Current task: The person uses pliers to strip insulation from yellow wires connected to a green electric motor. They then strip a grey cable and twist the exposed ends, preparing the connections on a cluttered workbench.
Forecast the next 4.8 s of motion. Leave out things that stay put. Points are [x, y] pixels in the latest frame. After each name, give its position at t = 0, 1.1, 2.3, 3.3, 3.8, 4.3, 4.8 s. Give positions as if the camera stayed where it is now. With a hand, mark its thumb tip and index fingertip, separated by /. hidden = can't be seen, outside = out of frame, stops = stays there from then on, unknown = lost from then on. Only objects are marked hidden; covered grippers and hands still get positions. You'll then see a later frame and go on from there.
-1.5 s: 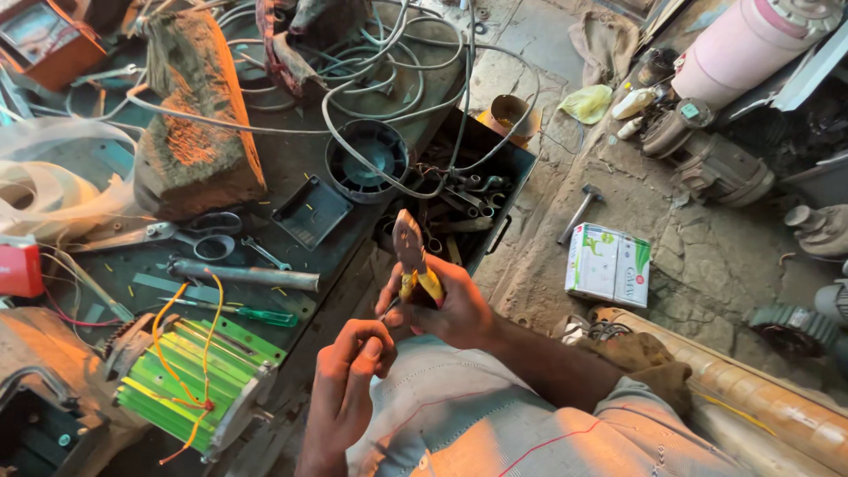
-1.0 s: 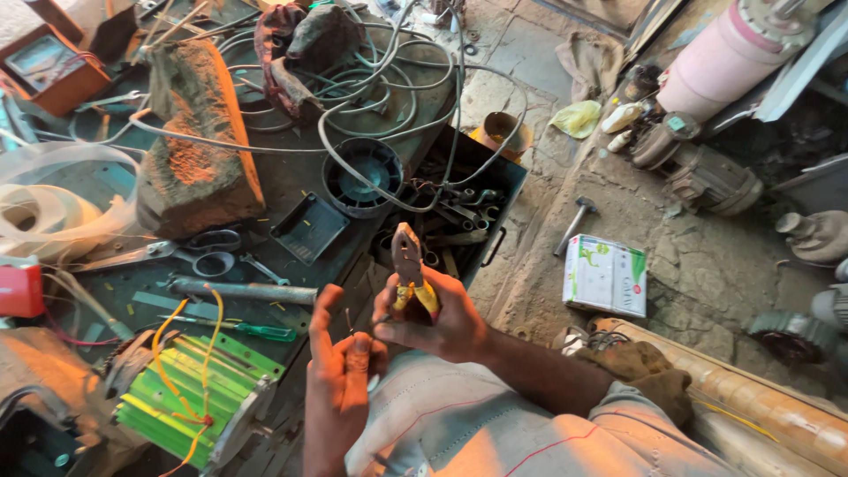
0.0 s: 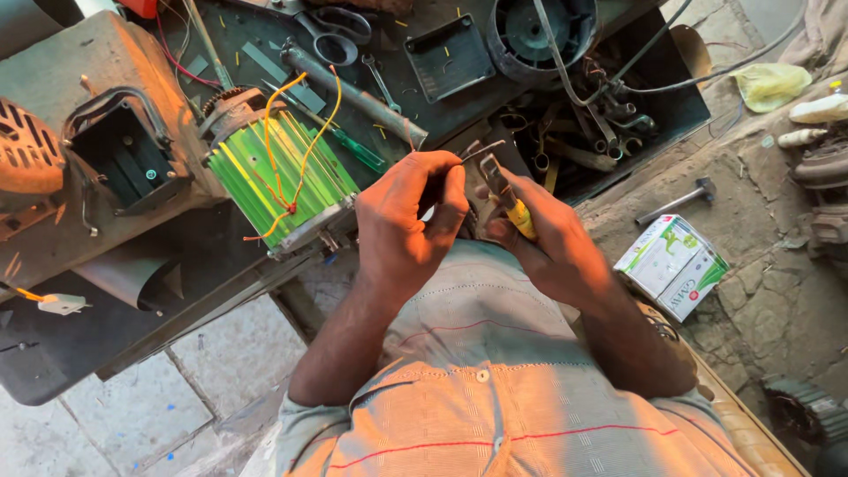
pliers with yellow and red handles: [506, 197] [495, 186] [460, 191] [418, 258] [436, 255] [415, 274] [448, 252]
small capacitor with wire leads: [435, 189] [441, 192] [466, 192] [406, 245] [366, 298] [341, 296] [341, 289]
left hand: [459, 176]/[453, 165] [469, 187]/[458, 165] [498, 193]/[481, 177] [449, 265]/[405, 287] [403, 283]/[367, 304] [333, 278]/[345, 254] [355, 271]/[370, 253]
right hand: [491, 226]/[489, 166] [481, 214]/[479, 163] [508, 215]/[523, 165] [469, 296]/[447, 267] [448, 316]/[423, 276] [399, 329]/[379, 289] [413, 294]/[394, 263]

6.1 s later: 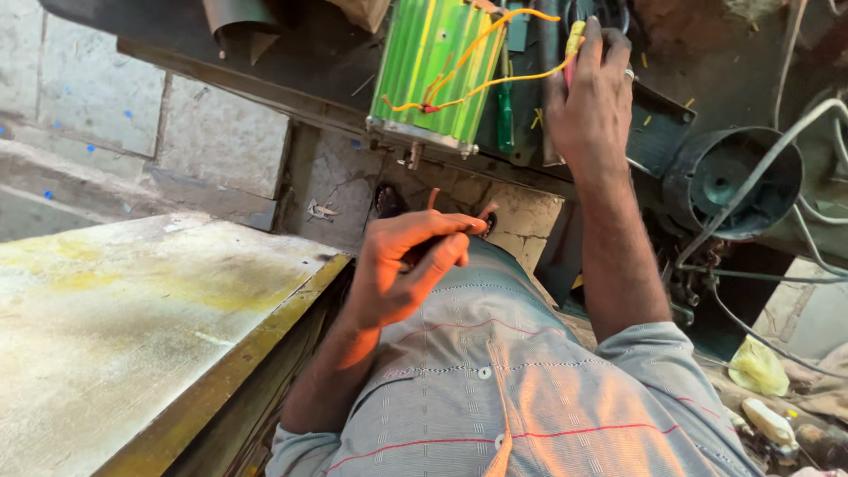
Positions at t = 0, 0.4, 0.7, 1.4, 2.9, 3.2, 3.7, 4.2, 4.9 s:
pliers with yellow and red handles: [574, 44] [610, 79] stops
small capacitor with wire leads: [427, 246] [354, 209] [419, 203] [498, 223] [440, 180] [433, 211] [463, 208] [471, 192] [495, 217]
yellow motor lead wire: [507, 80] [507, 80] [518, 120] [546, 222] [629, 173] [629, 173] [548, 180] [557, 194] [540, 187]
left hand: [456, 239]/[474, 226] [387, 202]/[403, 186] [430, 184]/[446, 169] [516, 219]/[528, 216] [452, 183]/[465, 180] [468, 216]/[480, 208] [495, 245]/[502, 231] [522, 218]/[526, 201] [526, 217]/[527, 202]
right hand: [559, 75]/[597, 19] [595, 109]/[621, 75] [608, 187]/[620, 153] [600, 265]/[609, 255] [561, 236]/[588, 220] [616, 252]/[641, 244] [559, 195]/[571, 173] [548, 208]/[571, 194] [548, 203]/[560, 189]

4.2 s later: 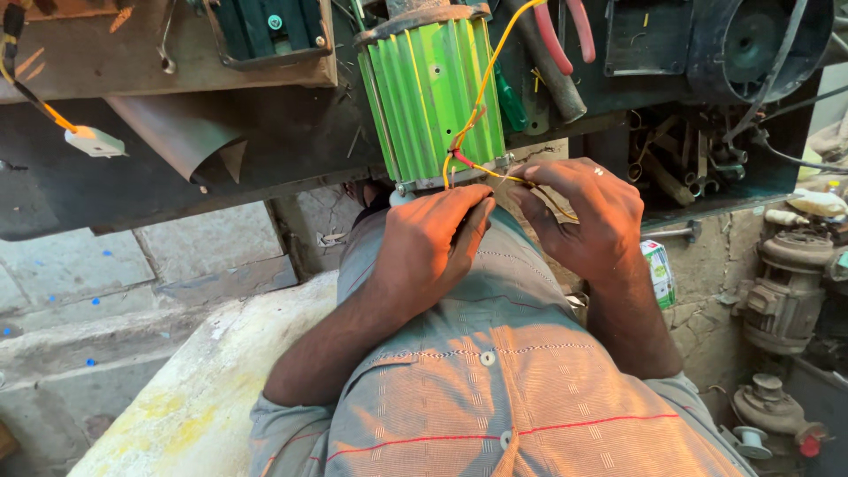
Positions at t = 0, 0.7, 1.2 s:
small capacitor with wire leads: [424, 205] [461, 221] [384, 223]
yellow motor lead wire: [517, 179] [496, 177] [511, 163]
left hand: [489, 210]/[486, 191] [492, 207]/[487, 191] [424, 210]/[412, 179]
right hand: [512, 187]/[530, 167] [510, 182]/[516, 165] [528, 157]/[538, 141]

